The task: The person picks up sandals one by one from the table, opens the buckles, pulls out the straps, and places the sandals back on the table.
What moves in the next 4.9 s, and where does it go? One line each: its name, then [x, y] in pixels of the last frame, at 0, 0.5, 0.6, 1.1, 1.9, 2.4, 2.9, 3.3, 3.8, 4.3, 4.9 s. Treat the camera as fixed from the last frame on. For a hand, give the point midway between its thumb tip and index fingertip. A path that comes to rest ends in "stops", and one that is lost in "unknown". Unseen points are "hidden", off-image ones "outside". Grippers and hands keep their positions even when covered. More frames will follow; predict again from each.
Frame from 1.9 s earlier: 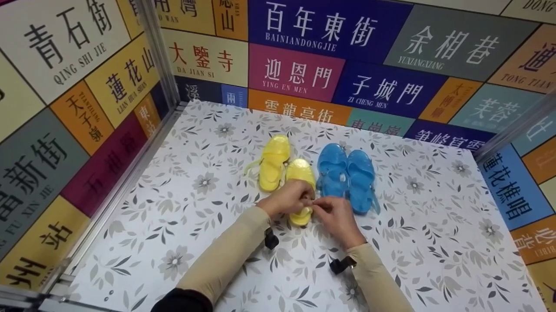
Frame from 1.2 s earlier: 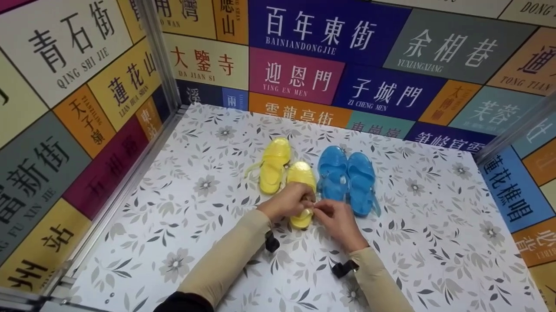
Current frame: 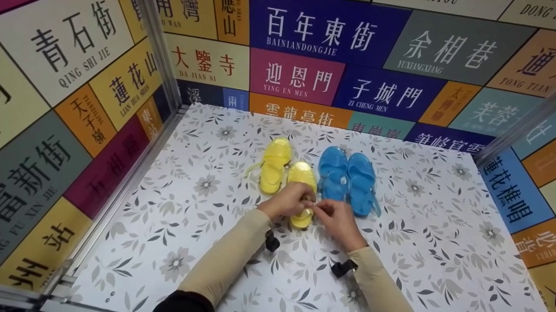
left hand: [317, 201] [318, 200] [317, 200] [317, 197] [315, 198] [314, 198] [315, 196] [315, 195] [312, 193] [309, 185] [320, 193]

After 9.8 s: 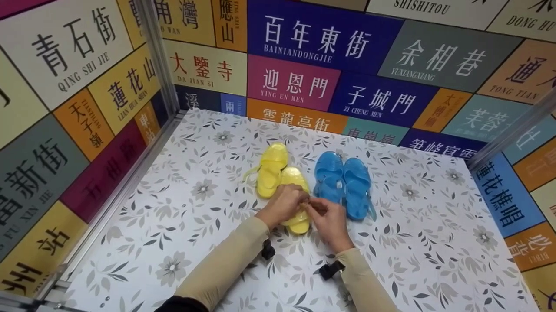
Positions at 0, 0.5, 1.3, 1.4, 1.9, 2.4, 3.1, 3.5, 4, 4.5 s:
yellow jelly sandal: [295, 200] [296, 200] [295, 201] [295, 201] [295, 201] [295, 200] [295, 201] [295, 200] [300, 191] [302, 173]
left hand: [312, 198] [314, 197] [309, 193] [307, 192] [307, 198] [311, 196] [297, 204] [296, 206] [297, 197] [296, 180]
right hand: [311, 199] [312, 199] [312, 200] [313, 200] [312, 199] [312, 201] [312, 213] [309, 217] [311, 209] [309, 190]

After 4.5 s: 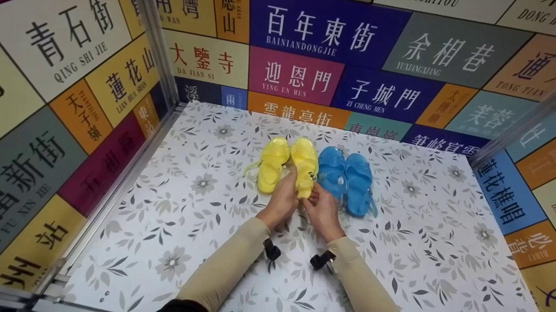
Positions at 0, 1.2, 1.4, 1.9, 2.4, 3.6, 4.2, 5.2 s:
blue jelly sandal: [331, 177] [331, 177] [331, 177] [330, 177] [331, 177] [330, 177] [329, 186] [324, 202]
left hand: [298, 175] [300, 184] [313, 192] [327, 195] [328, 191] [329, 197] [327, 203] [315, 217]
right hand: [311, 186] [324, 198] [337, 201] [338, 199] [339, 200] [337, 200] [336, 208] [339, 222]

